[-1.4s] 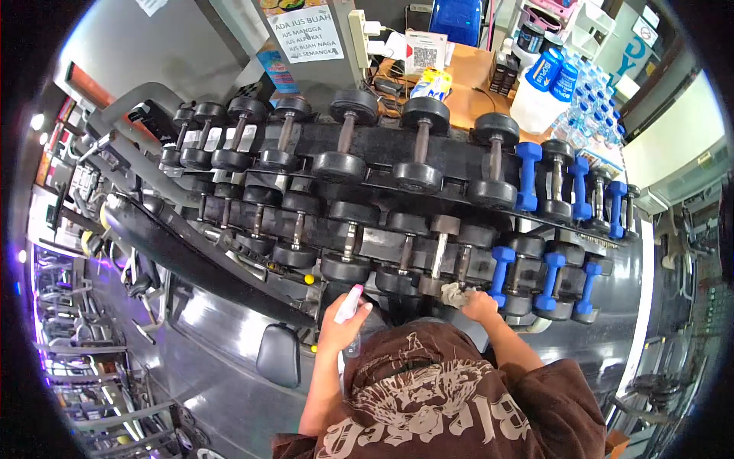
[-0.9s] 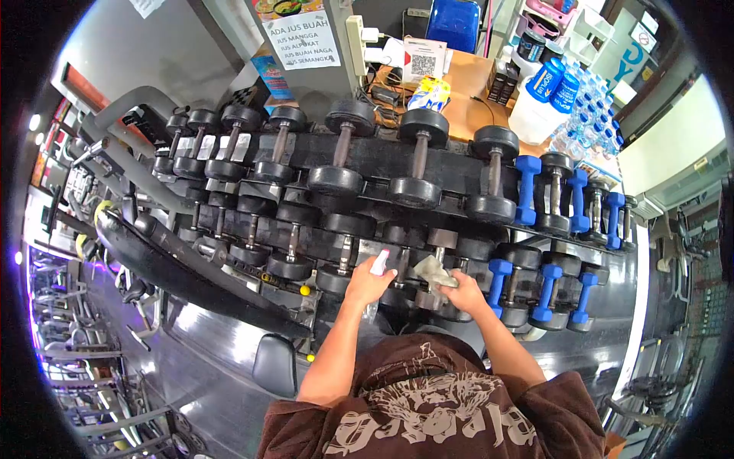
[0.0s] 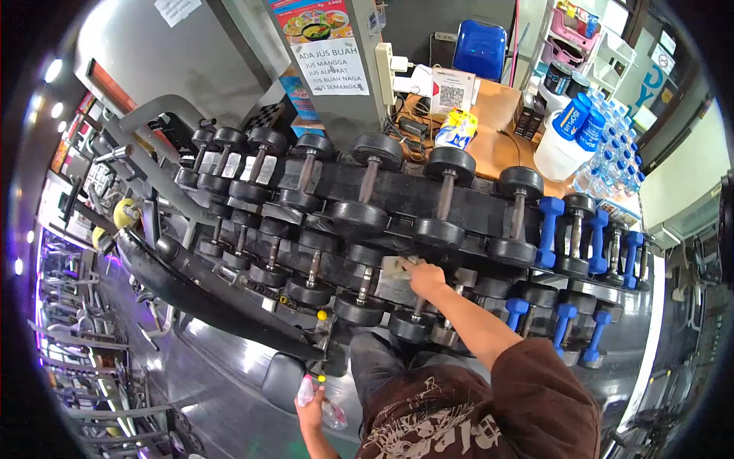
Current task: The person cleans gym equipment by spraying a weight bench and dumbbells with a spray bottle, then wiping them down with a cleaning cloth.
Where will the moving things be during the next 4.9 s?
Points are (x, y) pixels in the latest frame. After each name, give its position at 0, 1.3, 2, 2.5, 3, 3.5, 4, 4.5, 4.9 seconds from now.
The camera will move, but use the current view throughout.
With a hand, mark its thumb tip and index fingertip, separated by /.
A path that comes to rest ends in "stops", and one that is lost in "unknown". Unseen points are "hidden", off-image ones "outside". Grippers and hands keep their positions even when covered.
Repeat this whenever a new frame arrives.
clear spray bottle with pink nozzle: (318, 402) (320, 322) (305, 200) (290, 253) (275, 246) (271, 261) (280, 266) (344, 257) (322, 262)
grey-beige cleaning cloth: (397, 269) (421, 328) (389, 287) (350, 130) (334, 119) (378, 122) (409, 172) (478, 223) (418, 226)
left hand: (323, 388)/(319, 388) (336, 312)/(329, 312) (324, 186)/(317, 191) (308, 247)/(302, 247) (292, 237)/(288, 239) (286, 253)/(283, 252) (298, 261)/(294, 258) (360, 260)/(355, 258) (341, 266)/(337, 264)
right hand: (417, 276)/(407, 263) (422, 341)/(433, 330) (394, 304)/(410, 288) (358, 142)/(358, 125) (354, 133)/(342, 112) (381, 128)/(382, 112) (419, 180)/(420, 173) (476, 239)/(490, 229) (435, 249)/(428, 225)

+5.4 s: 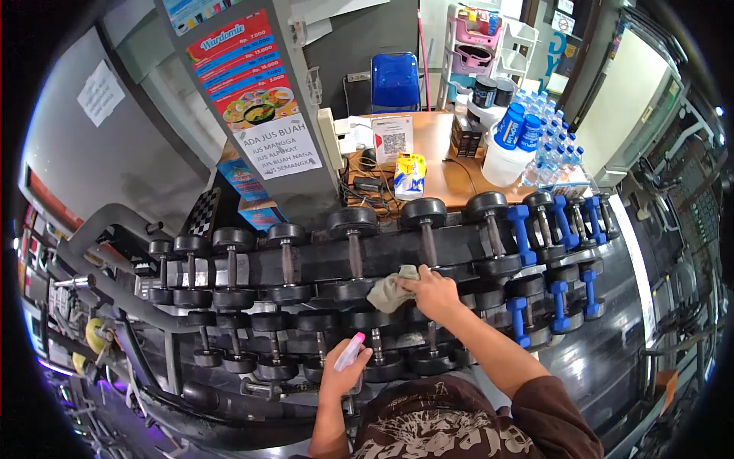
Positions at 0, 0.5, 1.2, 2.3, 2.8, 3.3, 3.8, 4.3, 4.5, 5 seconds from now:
clear spray bottle with pink nozzle: (350, 359) (381, 290) (400, 281) (378, 385) (427, 349) (491, 301) (486, 311) (437, 348) (445, 341) (452, 320)
grey-beige cleaning cloth: (392, 290) (492, 307) (436, 202) (464, 216) (440, 209) (556, 239) (499, 266) (503, 252) (508, 269) (478, 268)
left hand: (370, 350)/(364, 351) (401, 281)/(393, 286) (418, 271)/(410, 275) (377, 369)/(374, 370) (439, 335)/(432, 333) (511, 296)/(499, 299) (500, 305)/(492, 301) (447, 333)/(440, 333) (457, 329)/(448, 326) (468, 309)/(461, 306)
right hand: (420, 294)/(399, 282) (505, 316)/(504, 300) (455, 218)/(446, 197) (466, 226)/(466, 213) (464, 223)/(453, 210) (559, 246)/(554, 240) (515, 276)/(503, 262) (519, 271)/(511, 253) (523, 280)/(513, 267) (497, 276)/(486, 268)

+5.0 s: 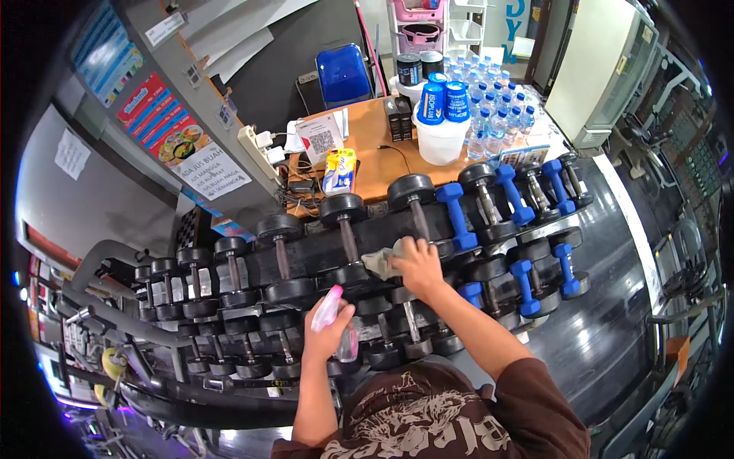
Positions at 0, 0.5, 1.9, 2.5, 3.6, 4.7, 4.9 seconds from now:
clear spray bottle with pink nozzle: (334, 320) (370, 270) (303, 372) (306, 359) (346, 387) (418, 389) (413, 389)
grey-beige cleaning cloth: (383, 262) (460, 248) (428, 169) (400, 180) (450, 292) (490, 362) (471, 350)
left hand: (351, 309)/(345, 306) (392, 253)/(385, 253) (308, 356)/(305, 355) (319, 347)/(313, 344) (363, 384)/(358, 382) (431, 390)/(423, 387) (424, 390)/(417, 389)
right hand: (406, 268)/(393, 261) (467, 272)/(466, 252) (423, 180)/(429, 174) (418, 184)/(414, 172) (451, 303)/(453, 299) (485, 370)/(488, 363) (467, 360)/(476, 354)

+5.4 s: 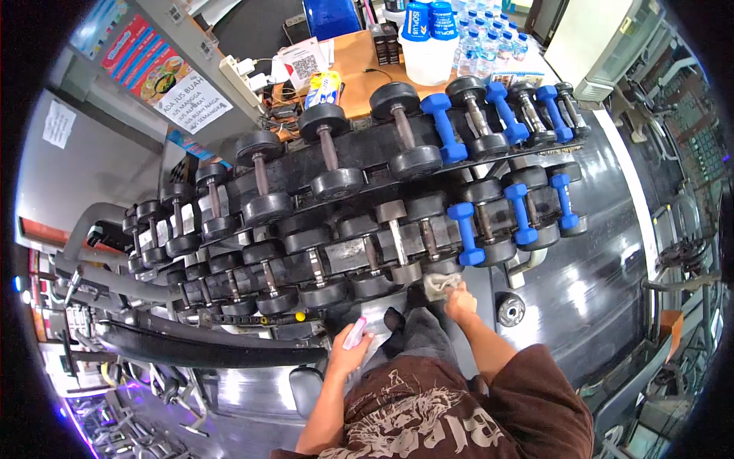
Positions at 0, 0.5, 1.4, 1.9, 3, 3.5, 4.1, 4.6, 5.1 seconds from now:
clear spray bottle with pink nozzle: (354, 340) (354, 345) (349, 351) (343, 358) (395, 241) (336, 287) (331, 282) (325, 294) (327, 297)
grey-beige cleaning cloth: (440, 286) (431, 286) (448, 271) (443, 262) (480, 278) (426, 197) stops
left hand: (373, 335)/(365, 336) (372, 341)/(365, 342) (367, 350)/(361, 349) (362, 353)/(355, 352) (415, 234)/(406, 235) (350, 273)/(344, 275) (345, 266)/(339, 267) (340, 278)/(334, 278) (341, 282)/(335, 281)
right hand: (450, 304)/(443, 290) (433, 304)/(427, 289) (453, 273)/(459, 257) (449, 274)/(454, 255) (482, 293)/(486, 282) (423, 216)/(426, 196) (421, 211)/(430, 203) (427, 202)/(433, 193) (429, 206)/(435, 192)

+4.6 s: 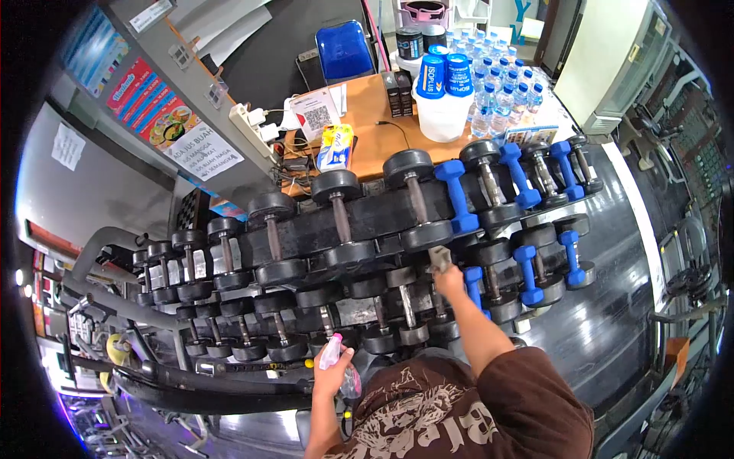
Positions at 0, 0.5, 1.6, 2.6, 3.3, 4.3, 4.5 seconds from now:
clear spray bottle with pink nozzle: (337, 364) (339, 367) (374, 301) (436, 263) (404, 293) (358, 348) (361, 367)
grey-beige cleaning cloth: (439, 259) (436, 262) (444, 310) (512, 230) (484, 221) (475, 288) (504, 300)
left hand: (351, 350)/(345, 349) (352, 354)/(346, 352) (395, 290)/(389, 292) (458, 259)/(448, 260) (426, 287)/(420, 284) (375, 340)/(371, 336) (380, 361)/(375, 357)
right hand: (437, 269)/(443, 259) (438, 274)/(445, 259) (445, 317)/(446, 312) (515, 244)/(517, 236) (480, 230)/(490, 216) (479, 299)/(487, 288) (501, 313)/(506, 303)

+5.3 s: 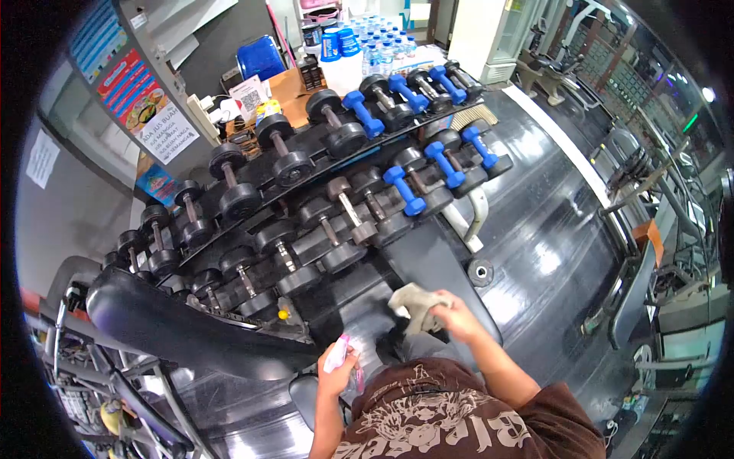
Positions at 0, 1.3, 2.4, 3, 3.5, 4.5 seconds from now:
clear spray bottle with pink nozzle: (343, 359) (522, 402) (553, 281) (525, 217) (497, 198) (460, 226)
grey-beige cleaning cloth: (417, 308) (547, 377) (597, 243) (563, 171) (533, 121) (436, 196)
left hand: (357, 353)/(352, 350) (534, 392)/(526, 392) (557, 267)/(551, 270) (526, 205)/(521, 208) (491, 186)/(488, 191) (461, 213)/(458, 220)
right hand: (431, 308)/(427, 300) (559, 376)/(550, 366) (603, 242)/(597, 238) (569, 170)/(562, 169) (539, 119)/(534, 119) (453, 194)/(439, 192)

